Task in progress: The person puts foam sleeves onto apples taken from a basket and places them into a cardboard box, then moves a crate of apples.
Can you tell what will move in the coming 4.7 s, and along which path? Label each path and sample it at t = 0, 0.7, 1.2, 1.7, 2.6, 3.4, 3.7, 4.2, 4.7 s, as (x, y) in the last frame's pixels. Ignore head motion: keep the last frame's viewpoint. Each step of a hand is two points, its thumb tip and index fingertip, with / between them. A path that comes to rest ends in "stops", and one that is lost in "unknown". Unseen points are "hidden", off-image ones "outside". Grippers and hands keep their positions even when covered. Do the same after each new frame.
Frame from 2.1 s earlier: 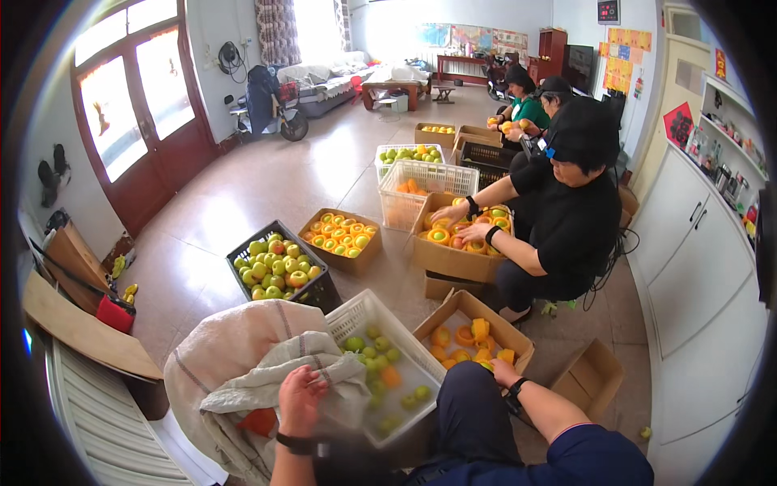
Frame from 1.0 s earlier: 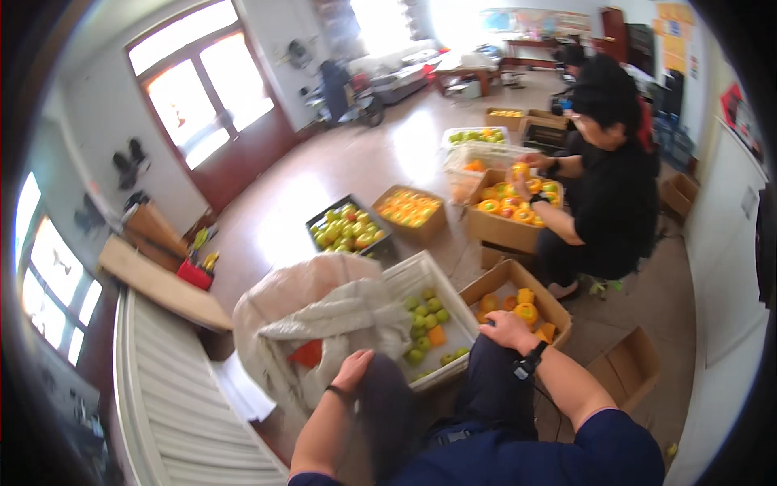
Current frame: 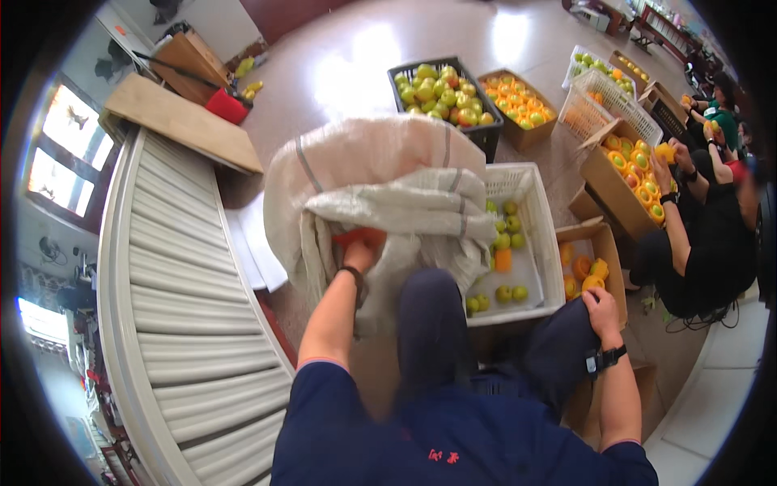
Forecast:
yellow foam net sleeve: hidden hidden hidden hidden (498, 280) (524, 296) (520, 293) (509, 293) (485, 238)
left hand: (380, 242)/(377, 239) (384, 228)/(380, 219) (380, 232)/(376, 226) (369, 254)/(366, 251) (478, 278)/(482, 263) (505, 303)/(512, 279) (505, 300)/(507, 277) (493, 286)/(503, 266) (470, 230)/(483, 223)
right hand: (588, 295)/(591, 293) (583, 292)/(586, 290) (584, 294)/(587, 292) (584, 295)/(587, 292) (543, 314)/(564, 277) (540, 305)/(539, 280) (538, 300)/(535, 278) (531, 299)/(536, 275) (569, 274)/(558, 273)

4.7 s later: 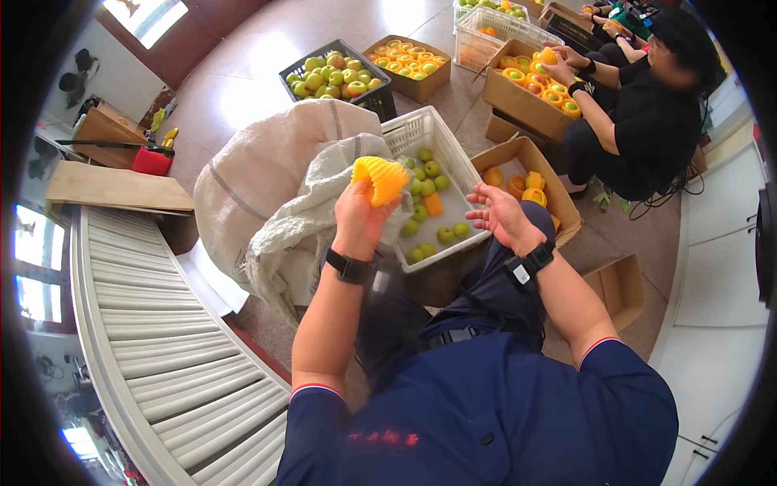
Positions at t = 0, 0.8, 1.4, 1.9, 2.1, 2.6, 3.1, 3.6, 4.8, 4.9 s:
yellow foam net sleeve: (381, 179) (358, 165) (351, 174) (354, 174) (352, 175) (356, 173) (372, 163) (390, 163) (405, 167) (405, 167)
green apple: hidden hidden hidden hidden hidden hidden (433, 201) (440, 173) (417, 182) (417, 182)
left hand: (363, 176)/(374, 166) (343, 160)/(354, 155) (342, 168)/(348, 163) (339, 166)/(348, 162) (338, 167)/(348, 164) (344, 165)/(351, 162) (362, 157)/(369, 152) (377, 157)/(382, 151) (399, 170)/(389, 158) (400, 169)/(389, 158)
right hand: (483, 184)/(474, 189) (391, 175)/(387, 187) (405, 186)/(406, 184) (408, 187)/(407, 184) (404, 186)/(407, 185) (416, 203)/(411, 199) (433, 209)/(430, 199) (448, 178)/(438, 160) (423, 199)/(424, 160) (423, 198)/(424, 160)

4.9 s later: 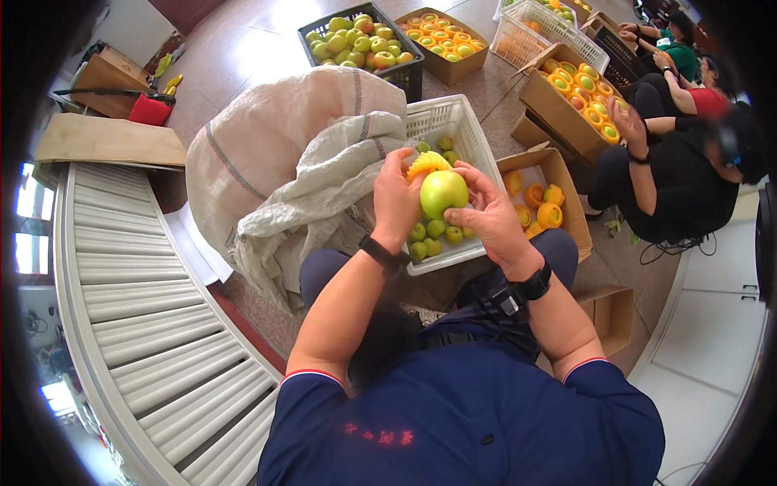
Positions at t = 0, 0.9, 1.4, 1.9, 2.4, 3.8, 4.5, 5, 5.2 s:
yellow foam net sleeve: (429, 168) (450, 175) (445, 179) (447, 178) (454, 188) stops
green apple: (443, 194) (458, 180) (451, 183) (448, 181) (455, 191) stops
left hand: (424, 170)/(412, 154) (437, 170)/(427, 158) (453, 185)/(445, 159) (451, 183)/(437, 150) (446, 184)/(442, 156) (446, 177)/(444, 162) (459, 189)/(448, 170) (456, 184)/(444, 166) (455, 184)/(443, 167)
right hand: (448, 215)/(455, 169) (458, 200)/(468, 163) (449, 205)/(462, 163) (468, 192)/(469, 175) (467, 187)/(462, 166) (452, 199)/(463, 166) (449, 208)/(467, 172) stops

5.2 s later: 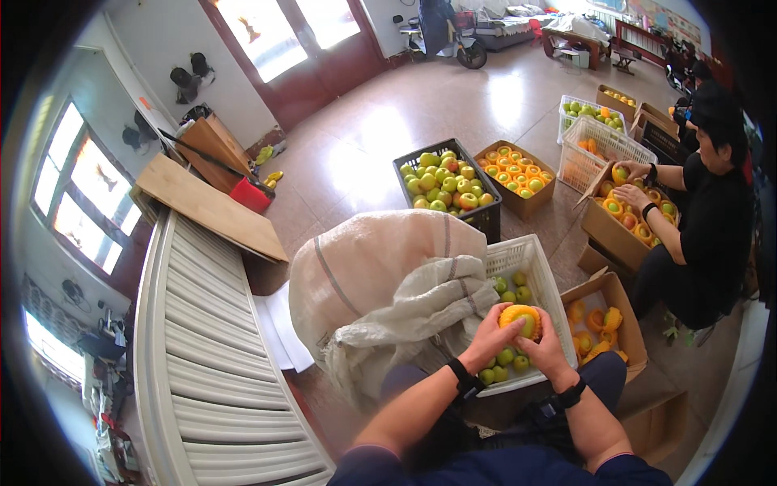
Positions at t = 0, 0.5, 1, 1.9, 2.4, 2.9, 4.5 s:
yellow foam net sleeve: (520, 321) (519, 323) (529, 322) (609, 339) (596, 356) (601, 355) hidden
green apple: (523, 324) (523, 327) (536, 324) (613, 338) (598, 359) (602, 357) hidden
left hand: (522, 320)/(514, 305) (524, 321)/(517, 308) (515, 310)/(521, 311) (514, 308)/(522, 315) (514, 308)/(519, 316) (512, 308)/(515, 314) (385, 322)/(371, 298)
right hand: (515, 338)/(530, 308) (511, 343)/(533, 306) (523, 338)/(541, 309) (604, 341)/(614, 333) (589, 365)/(606, 356) (592, 362)/(608, 354) (589, 331)/(589, 328)

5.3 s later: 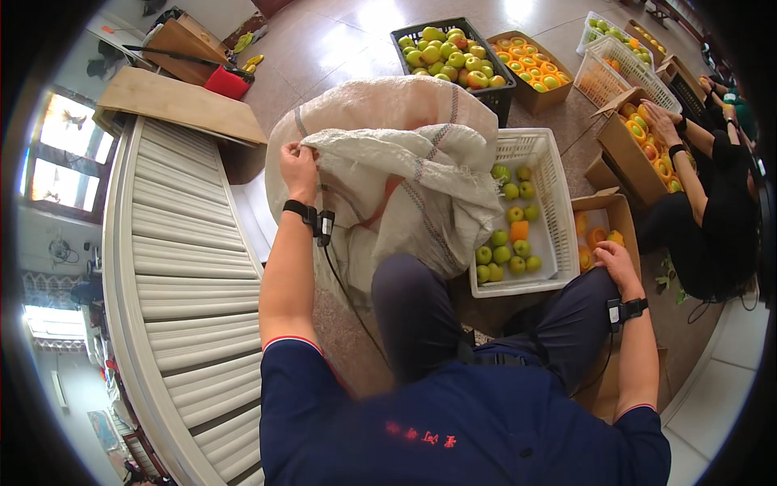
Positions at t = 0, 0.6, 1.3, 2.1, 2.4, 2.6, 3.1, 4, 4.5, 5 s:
large white woven sack: (382, 176) (380, 183) (369, 172) (386, 171) (388, 168) (383, 159) (385, 166) stops
yellow foam net sleeve: hidden hidden hidden hidden hidden hidden hidden (355, 170) (460, 161) (551, 223)
left hand: (313, 147)/(310, 147) (353, 218)/(348, 207) (234, 119)/(239, 122) (326, 154)/(329, 114) (318, 101)/(312, 103) (311, 69)/(312, 73) (350, 99)/(332, 83) (362, 174)/(352, 166) (442, 186)/(451, 180) (535, 268)/(542, 251)
right hand: (598, 249)/(596, 246) (597, 248)/(595, 244) (600, 250)/(597, 246) (598, 251)/(595, 248) (598, 253)/(596, 250) (598, 253)/(596, 250) (600, 254)/(597, 252) (598, 249)/(597, 247) (573, 235)/(571, 227) (550, 231)/(549, 218)

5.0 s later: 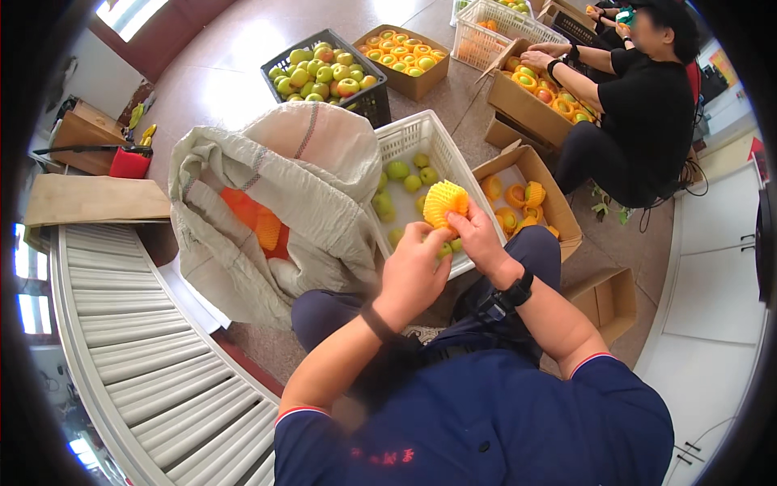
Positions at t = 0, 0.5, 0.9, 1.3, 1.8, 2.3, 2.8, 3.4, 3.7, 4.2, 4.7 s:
yellow foam net sleeve: (446, 204) (426, 225) (424, 231) (431, 228) (428, 222) (443, 225) (437, 213) (414, 215) (375, 197) (341, 191) (333, 191)
left hand: (443, 254)/(443, 236) (418, 231)/(414, 201) (413, 230)/(415, 209) (420, 230)/(423, 205) (419, 228)/(418, 195) (427, 225)/(429, 207) (428, 219)/(415, 223) (399, 215)/(396, 207) (368, 192)/(368, 190) (332, 188)/(334, 180) (322, 190)/(322, 180)
right hand: (448, 212)/(444, 199) (428, 241)/(432, 215) (439, 234)/(431, 223) (450, 215)/(442, 216) (449, 208)/(442, 212) (450, 201)/(445, 202) (448, 215)/(448, 201) (441, 202)/(441, 189) (448, 197)/(452, 190) (434, 232)/(437, 225) (391, 219)/(379, 200)

